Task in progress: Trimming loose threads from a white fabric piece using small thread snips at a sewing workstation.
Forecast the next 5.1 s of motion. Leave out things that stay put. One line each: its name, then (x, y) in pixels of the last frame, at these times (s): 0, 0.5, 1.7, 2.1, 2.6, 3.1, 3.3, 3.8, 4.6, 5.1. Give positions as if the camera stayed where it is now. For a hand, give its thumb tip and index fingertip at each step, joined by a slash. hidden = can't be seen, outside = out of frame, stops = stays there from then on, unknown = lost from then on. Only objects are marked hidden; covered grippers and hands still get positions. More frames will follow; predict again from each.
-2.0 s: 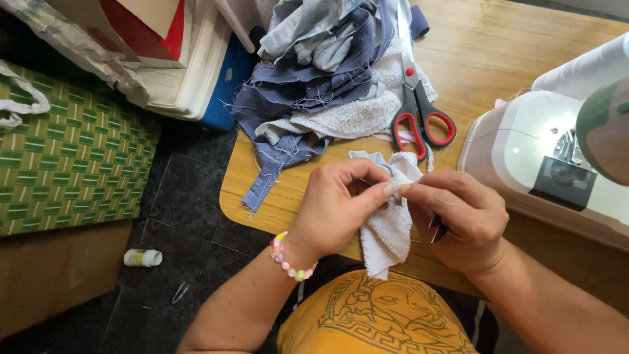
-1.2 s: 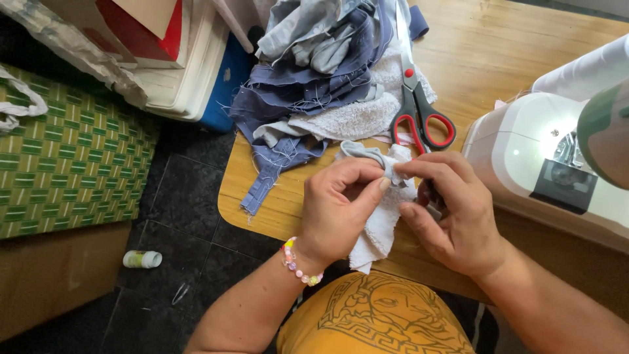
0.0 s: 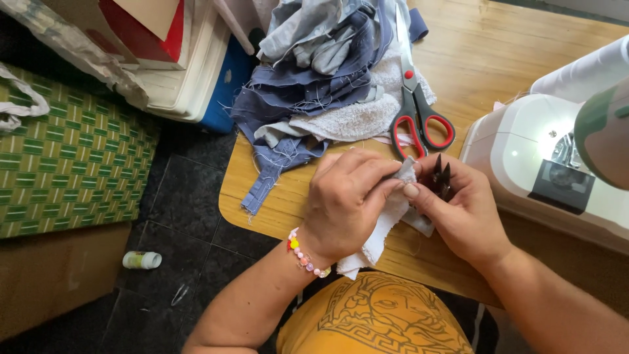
white terry cloth piece with grey trim: (387, 216) (386, 221) (398, 234) (398, 237) (392, 236) stops
small black thread snips: (441, 179) (440, 184) (432, 163) (428, 173) (408, 180) stops
left hand: (399, 178)/(400, 167) (391, 166)/(393, 171) (398, 169)/(396, 179) (389, 175)/(388, 181) (380, 172)/(383, 170) (381, 172)/(383, 168) (380, 172)/(382, 169) (382, 173)/(384, 168) (383, 173)/(385, 172) (383, 173)/(383, 179)
right hand: (406, 186)/(409, 181) (408, 179)/(402, 179) (406, 163)/(408, 150) (413, 172)/(409, 133) (405, 180)/(405, 159) (411, 178)/(408, 160) (412, 177)/(406, 160) (415, 174)/(406, 160) (413, 175)/(405, 162) (407, 180)/(411, 163)

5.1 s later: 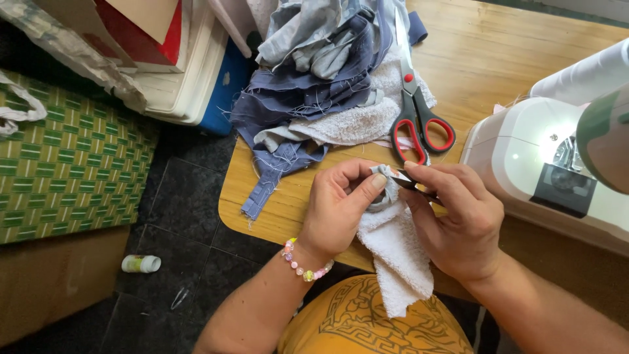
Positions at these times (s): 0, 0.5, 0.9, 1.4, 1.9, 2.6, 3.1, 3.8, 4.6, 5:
small black thread snips: (413, 186) (412, 184) (400, 180) (414, 183) (426, 186) (438, 189) (437, 187) (436, 175) (427, 169) (410, 180)
left hand: (385, 177)/(385, 184) (387, 178)/(387, 184) (390, 181)/(387, 187) (390, 182)/(387, 192) (388, 180)/(389, 179) (390, 178)/(382, 178) (398, 182)/(391, 180) (391, 181)/(387, 180) (396, 182)/(392, 185) (383, 174)/(383, 173)
right hand: (410, 185)/(413, 168) (411, 183)/(412, 167) (417, 186)/(405, 172) (419, 192)/(399, 176) (401, 187)/(388, 162) (406, 179)/(409, 177) (406, 182)/(408, 177) (405, 173)/(403, 175) (398, 176)/(409, 149) (410, 181)/(410, 154)

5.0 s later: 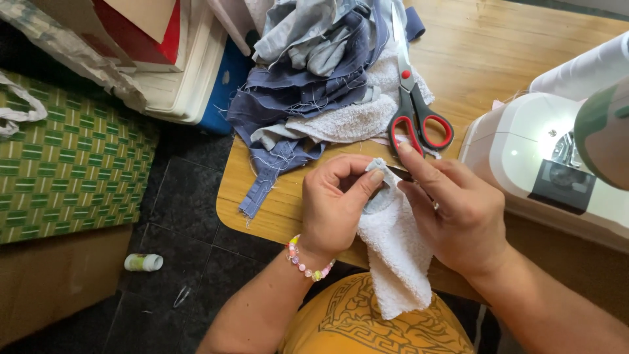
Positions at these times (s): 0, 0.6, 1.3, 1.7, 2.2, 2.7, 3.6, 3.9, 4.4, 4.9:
small black thread snips: (407, 177) (401, 177) (395, 173) (406, 176) (404, 181) (405, 181) (403, 180) stops

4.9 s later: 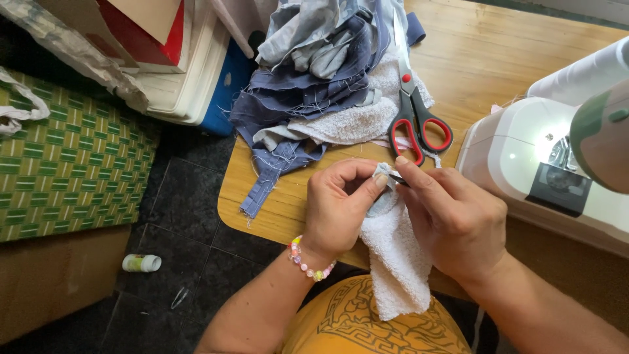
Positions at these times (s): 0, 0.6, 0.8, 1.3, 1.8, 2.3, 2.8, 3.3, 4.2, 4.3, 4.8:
small black thread snips: (400, 181) (399, 178) (396, 174) (403, 184) (403, 183) (402, 182) (400, 178) (406, 177) (416, 176) (423, 176) (426, 177)
left hand: (386, 176)/(387, 177) (382, 173)/(385, 173) (387, 178)/(388, 177) (380, 173)/(382, 172) (383, 176)/(382, 174) (384, 176)/(383, 174) (381, 173)/(384, 170) (384, 175)/(387, 176) (383, 179)/(382, 176) (382, 178)/(380, 176) (402, 182)/(384, 182)
right hand: (408, 181)/(402, 160) (404, 181)/(404, 157) (405, 178)/(402, 156) (406, 183)/(405, 162) (406, 183)/(405, 160) (406, 180)/(403, 159) (404, 178)/(404, 157) (409, 184)/(396, 167) (396, 190)/(387, 181) (394, 185)/(396, 186) (402, 181)/(405, 182)

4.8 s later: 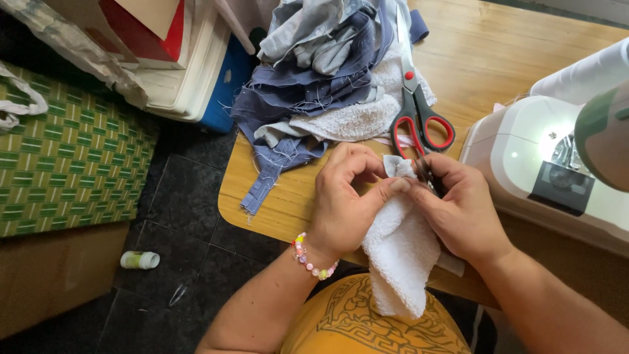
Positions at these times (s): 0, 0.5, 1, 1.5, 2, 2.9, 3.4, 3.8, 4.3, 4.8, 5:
small black thread snips: (427, 174) (426, 172) (422, 166) (410, 180) (410, 179) (399, 168) (395, 169) (396, 169) (405, 165) (406, 174) (406, 176)
left hand: (403, 179)/(384, 179) (392, 175)/(388, 180) (388, 171)/(382, 175) (377, 168)/(372, 173) (380, 169)/(374, 172) (384, 170)/(378, 175) (385, 171)/(379, 174) (386, 172)/(380, 175) (383, 171)/(379, 174) stops
right hand: (403, 178)/(405, 179) (404, 176)/(404, 170) (401, 174)/(424, 143) (402, 178)/(408, 156) (404, 177)/(408, 158) (406, 172)/(406, 154) (404, 172)/(398, 165) (403, 172)/(399, 166) (416, 171)/(410, 163) (408, 172)/(406, 162) (407, 173)/(405, 164)

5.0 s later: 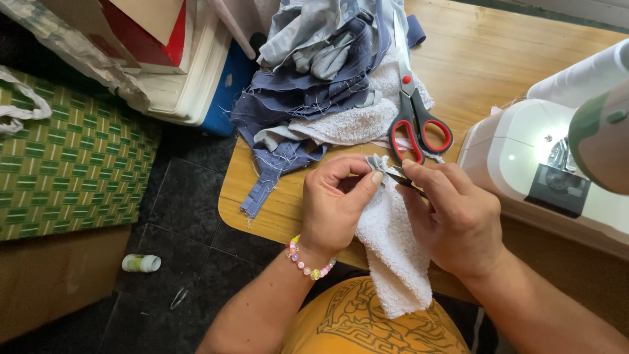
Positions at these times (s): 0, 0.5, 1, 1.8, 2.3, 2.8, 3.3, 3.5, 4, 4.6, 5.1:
small black thread snips: (405, 180) (405, 179) (404, 180) (402, 178) (415, 178) (422, 177) (440, 175) (430, 174) (431, 176) (434, 163) (426, 165)
left hand: (379, 175)/(375, 177) (379, 175)/(376, 178) (379, 175)/(376, 177) (381, 176)/(378, 177) (383, 177)/(378, 179) (389, 180)/(381, 182) (384, 177)/(378, 180) (385, 176)/(380, 182) (391, 180)/(384, 181) (395, 183)/(390, 184) (385, 176)/(380, 178)
right hand: (406, 177)/(404, 168) (408, 176)/(405, 168) (407, 179)/(405, 171) (409, 181)/(403, 171) (404, 180)/(417, 152) (396, 183)/(399, 170) (419, 169)/(416, 165) (400, 179)/(405, 176) (404, 176)/(406, 179) (403, 168)/(407, 154) (403, 169)/(422, 136)

